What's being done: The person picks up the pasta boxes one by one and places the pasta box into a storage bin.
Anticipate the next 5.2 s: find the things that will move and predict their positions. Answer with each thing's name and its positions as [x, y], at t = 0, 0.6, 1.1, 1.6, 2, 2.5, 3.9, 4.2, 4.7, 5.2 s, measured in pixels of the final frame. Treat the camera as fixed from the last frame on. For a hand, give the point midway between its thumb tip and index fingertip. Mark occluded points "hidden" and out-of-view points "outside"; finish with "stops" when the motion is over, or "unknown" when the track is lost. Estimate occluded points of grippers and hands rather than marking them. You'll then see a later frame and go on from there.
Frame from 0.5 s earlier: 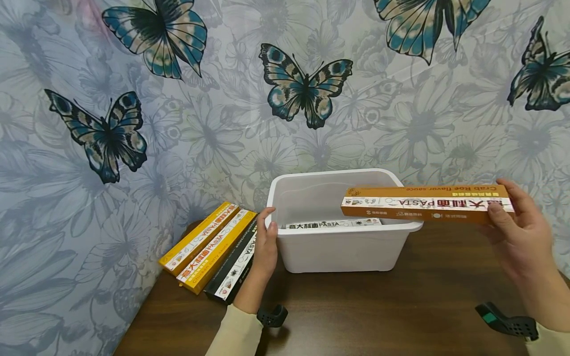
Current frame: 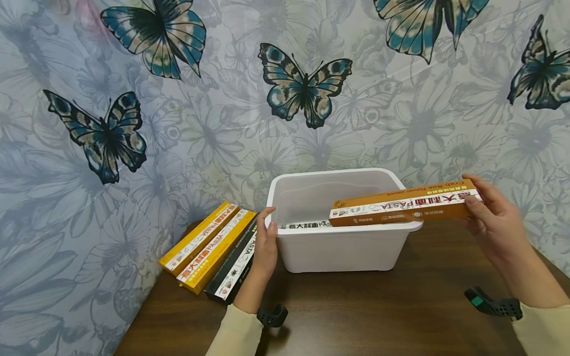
orange-brown pasta box: [405, 205] [378, 213] [361, 218] hidden hidden hidden hidden hidden hidden hidden
black pasta box: [237, 264] [237, 264] [237, 264] [237, 264] [237, 264] [237, 264] [237, 264] [237, 264] [250, 253] [248, 256]
left hand: [274, 216] [274, 216] [274, 216] [274, 216] [274, 215] [276, 213] [249, 255] [232, 267] [225, 279] [224, 286]
right hand: [468, 188] [419, 190] [398, 201] [395, 204] [404, 203] [407, 204] [412, 203] stops

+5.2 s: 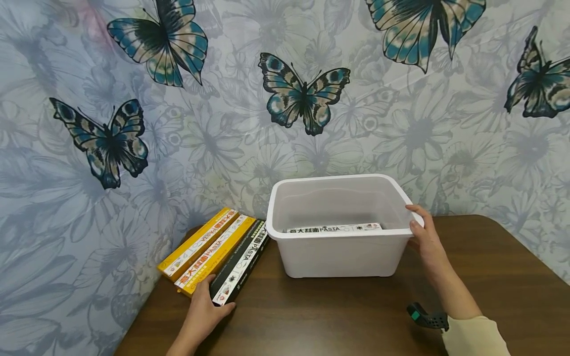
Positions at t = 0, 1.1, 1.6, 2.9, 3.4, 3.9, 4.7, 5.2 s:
black pasta box: [241, 261] [236, 257] [231, 255] [220, 216] [243, 203] [266, 205] [287, 203] [302, 211]
left hand: [222, 292] [214, 276] [203, 273] [182, 240] [201, 226] [218, 219] [241, 198] [265, 196]

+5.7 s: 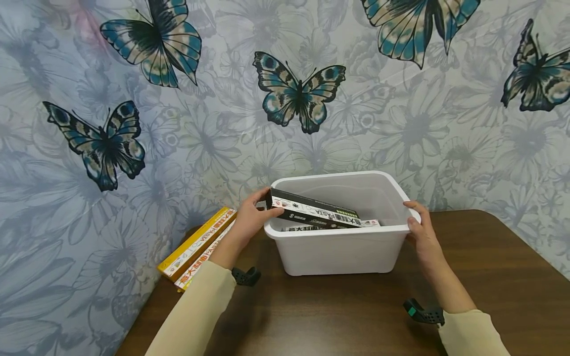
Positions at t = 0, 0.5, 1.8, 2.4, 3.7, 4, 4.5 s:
black pasta box: [314, 212] [325, 215] [333, 220] stops
left hand: [276, 198] [284, 201] [272, 203] [265, 216] [222, 249] [213, 254] [196, 261]

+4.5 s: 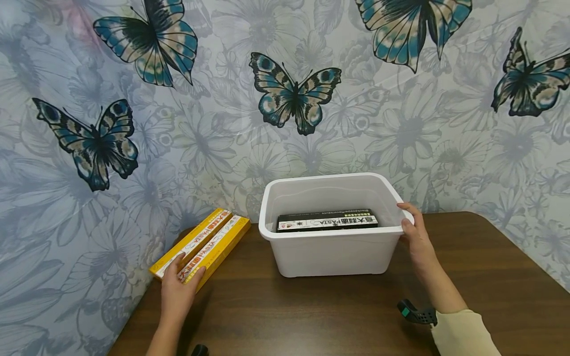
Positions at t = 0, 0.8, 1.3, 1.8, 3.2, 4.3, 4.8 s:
yellow pasta box: [211, 254] [213, 254] [213, 253] [211, 251] [208, 241] [226, 207] [263, 212]
left hand: [190, 262] [187, 276] [186, 277] [182, 268] [174, 262] [186, 231] [212, 221]

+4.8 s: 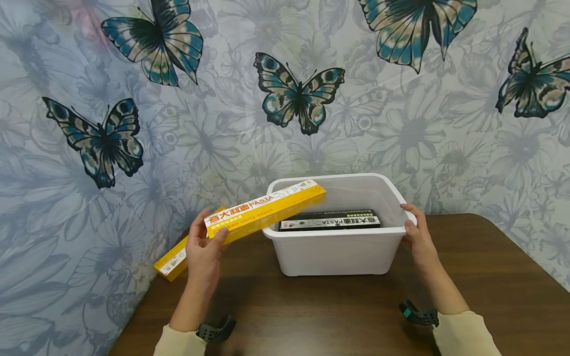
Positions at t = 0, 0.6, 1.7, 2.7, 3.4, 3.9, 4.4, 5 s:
yellow pasta box: [265, 211] [296, 216] [327, 225] [332, 227] stops
yellow pasta box: [176, 259] [176, 259] [176, 259] [176, 259] [176, 259] [176, 259] [198, 241] [200, 242]
left hand: [215, 219] [244, 206] [281, 213] [262, 217] [204, 233] [175, 240] [168, 248] [170, 263]

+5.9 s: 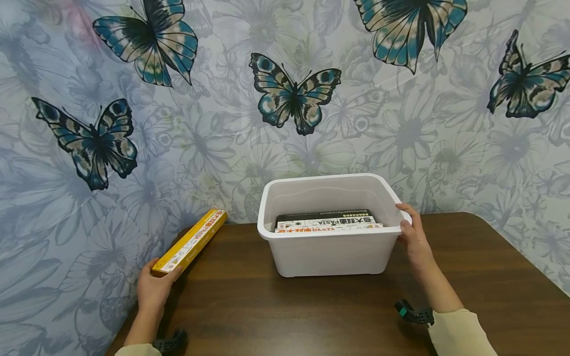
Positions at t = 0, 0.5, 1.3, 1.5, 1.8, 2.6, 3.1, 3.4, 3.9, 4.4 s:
yellow pasta box: [191, 242] [189, 244] [195, 229] [200, 221] [214, 209] [263, 205] [283, 207] [293, 210] [316, 211] [327, 215]
left hand: [163, 265] [157, 260] [160, 249] [164, 243] [176, 232] [215, 218] [236, 202] [251, 199] [273, 197] [275, 199]

